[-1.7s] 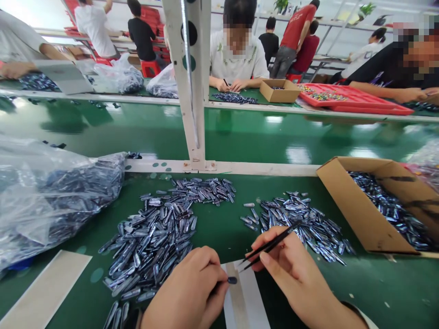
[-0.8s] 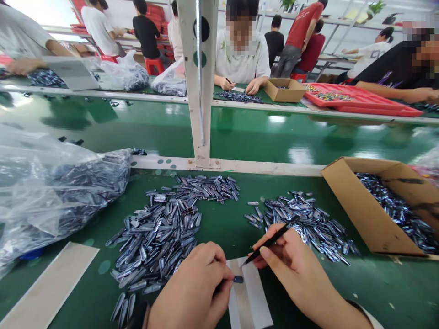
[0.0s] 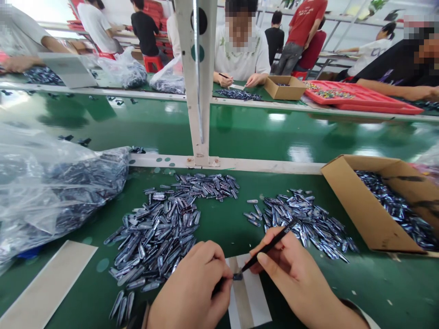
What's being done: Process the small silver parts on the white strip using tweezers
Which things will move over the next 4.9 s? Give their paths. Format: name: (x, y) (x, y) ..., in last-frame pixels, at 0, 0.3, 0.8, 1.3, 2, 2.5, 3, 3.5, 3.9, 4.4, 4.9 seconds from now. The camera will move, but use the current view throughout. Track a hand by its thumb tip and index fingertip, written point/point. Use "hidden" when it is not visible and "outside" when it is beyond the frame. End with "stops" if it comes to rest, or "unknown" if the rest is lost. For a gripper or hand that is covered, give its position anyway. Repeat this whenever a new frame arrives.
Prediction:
black tweezers: (269, 246) (268, 246) (269, 249) (272, 248) (329, 222) (303, 230) (272, 246) (268, 244) (271, 241) (270, 247) (269, 250)
left hand: (220, 277)/(232, 286) (221, 279)/(233, 289) (221, 280)/(233, 291) (224, 285)/(238, 293) (197, 219)/(201, 213) (197, 217)/(202, 221) (229, 282)/(234, 291) (221, 281)/(230, 288) (224, 279)/(230, 295) (223, 280)/(232, 294) (225, 284)/(236, 295)
right hand: (260, 250)/(262, 250) (259, 250)/(263, 250) (260, 252)/(261, 252) (263, 251)/(262, 252) (305, 220)/(304, 220) (294, 230)/(290, 229) (266, 248)/(265, 246) (261, 244)/(262, 244) (266, 240)/(269, 240) (260, 248)/(264, 250) (260, 253)/(262, 253)

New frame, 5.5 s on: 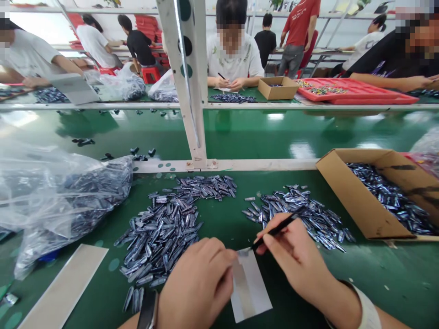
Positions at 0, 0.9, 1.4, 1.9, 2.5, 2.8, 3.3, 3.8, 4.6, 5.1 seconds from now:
black tweezers: (276, 229) (267, 237) (266, 235) (264, 235) (266, 237) (264, 237) (264, 239) (266, 242) (299, 218) (290, 223)
small silver-blue part: (244, 253) (246, 194) stops
small silver-blue part: hidden (229, 257) (234, 265) (239, 271) (240, 272) (240, 271) (240, 272) (243, 272) hidden hidden
left hand: (222, 263)/(232, 264) (226, 256)/(234, 262) (220, 267)/(230, 270) (225, 269)/(234, 279) (225, 271)/(234, 281) (225, 272)/(234, 281) (226, 271)/(235, 282) (227, 274)/(239, 281) (195, 241)/(201, 230) (206, 238)/(213, 242)
right hand: (267, 230)/(269, 229) (259, 240)/(258, 240) (258, 238)/(257, 238) (257, 240)/(258, 240) (257, 238)/(263, 238) (254, 242)/(259, 241) (255, 244)/(259, 242) (259, 245)/(259, 244) (283, 221)/(287, 217) (277, 228)/(279, 223)

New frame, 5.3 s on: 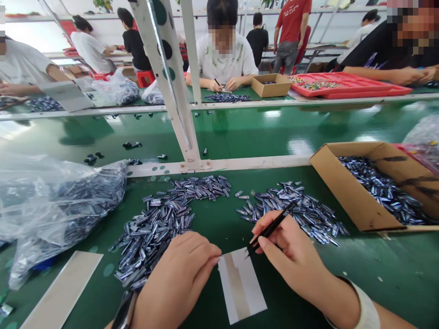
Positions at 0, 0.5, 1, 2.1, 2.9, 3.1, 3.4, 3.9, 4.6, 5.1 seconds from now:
black tweezers: (270, 229) (258, 237) (257, 239) (258, 235) (253, 243) (254, 244) (255, 243) (256, 243) (280, 225) (260, 241)
left hand: (213, 255)/(220, 261) (226, 274)/(232, 286) (219, 275)/(228, 283) (216, 277)/(226, 290) (217, 278)/(226, 288) (216, 279)/(230, 289) (218, 280)/(230, 289) (216, 284)/(235, 289) (187, 234)/(199, 230) (227, 287)/(235, 291)
right hand: (260, 236)/(260, 231) (251, 245)/(250, 242) (250, 243)/(250, 241) (249, 237)/(254, 235) (245, 250)/(247, 247) (247, 253)/(246, 250) (248, 249)/(247, 248) (248, 250)/(249, 247) (269, 229)/(269, 224) (253, 249)/(252, 246)

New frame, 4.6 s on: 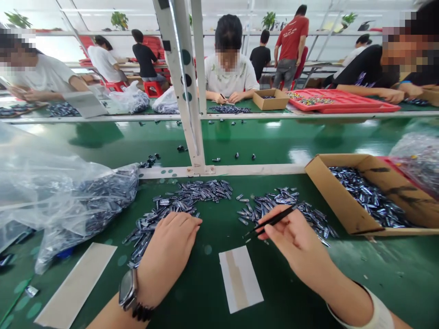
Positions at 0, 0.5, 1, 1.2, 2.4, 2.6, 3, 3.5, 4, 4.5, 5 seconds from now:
black tweezers: (274, 220) (258, 236) (257, 236) (257, 236) (258, 233) (258, 238) (257, 238) (256, 239) (258, 239) (262, 236) (287, 214)
small silver-blue part: hidden (236, 272) (236, 267) (236, 270) (235, 268) (234, 267) (235, 267) (235, 267) (236, 265) (237, 263) (251, 226)
left hand: (195, 228)/(204, 225) (229, 276)/(236, 278) (226, 269)/(236, 272) (223, 269)/(232, 277) (224, 268)/(230, 278) (223, 267)/(228, 278) (222, 268)/(226, 279) (223, 267)/(227, 278) (224, 271)/(233, 277) (235, 303)/(235, 273) (228, 287)/(239, 267)
right hand: (265, 223)/(266, 220) (252, 243)/(252, 240) (251, 239)/(251, 239) (250, 240)/(251, 240) (251, 235)/(255, 234) (251, 240)/(254, 239) (249, 242)/(252, 240) (249, 243)/(252, 241) (249, 245)/(250, 244) (255, 238)/(257, 237) (277, 213)/(280, 213)

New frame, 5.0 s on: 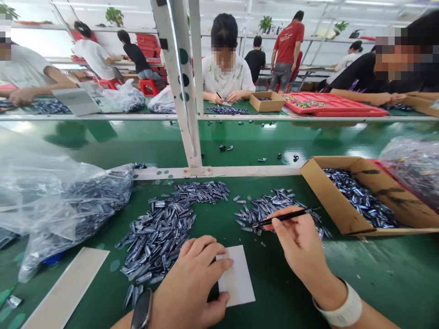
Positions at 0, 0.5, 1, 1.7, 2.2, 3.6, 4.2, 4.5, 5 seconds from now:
black tweezers: (284, 217) (266, 234) (263, 236) (254, 240) (254, 237) (257, 236) (264, 233) (298, 219) (257, 240)
small silver-blue part: hidden hidden hidden (226, 258) (230, 259) (234, 259) (237, 251) hidden hidden
left hand: (225, 291)/(236, 270) (187, 223)/(190, 220) (189, 226)/(193, 228) (216, 263)/(227, 260) (220, 261)/(227, 268) (219, 262)/(232, 268) (216, 253)/(233, 255) (192, 217)/(196, 214) (211, 241)/(219, 241)
right hand: (275, 216)/(277, 215) (257, 240)/(257, 236) (253, 241)/(254, 240) (248, 243)/(247, 242) (246, 241)/(246, 241) (248, 240)/(249, 239) (257, 234)/(259, 233) (279, 218)/(288, 217) (251, 241)/(251, 241)

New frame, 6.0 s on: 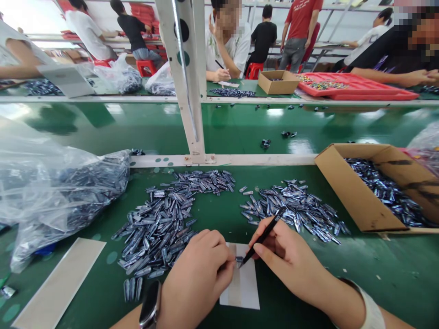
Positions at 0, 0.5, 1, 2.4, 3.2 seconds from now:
right hand: (254, 242)/(257, 241) (252, 241)/(256, 239) (253, 241)/(256, 238) (255, 231)/(260, 230) (260, 235)/(262, 233)

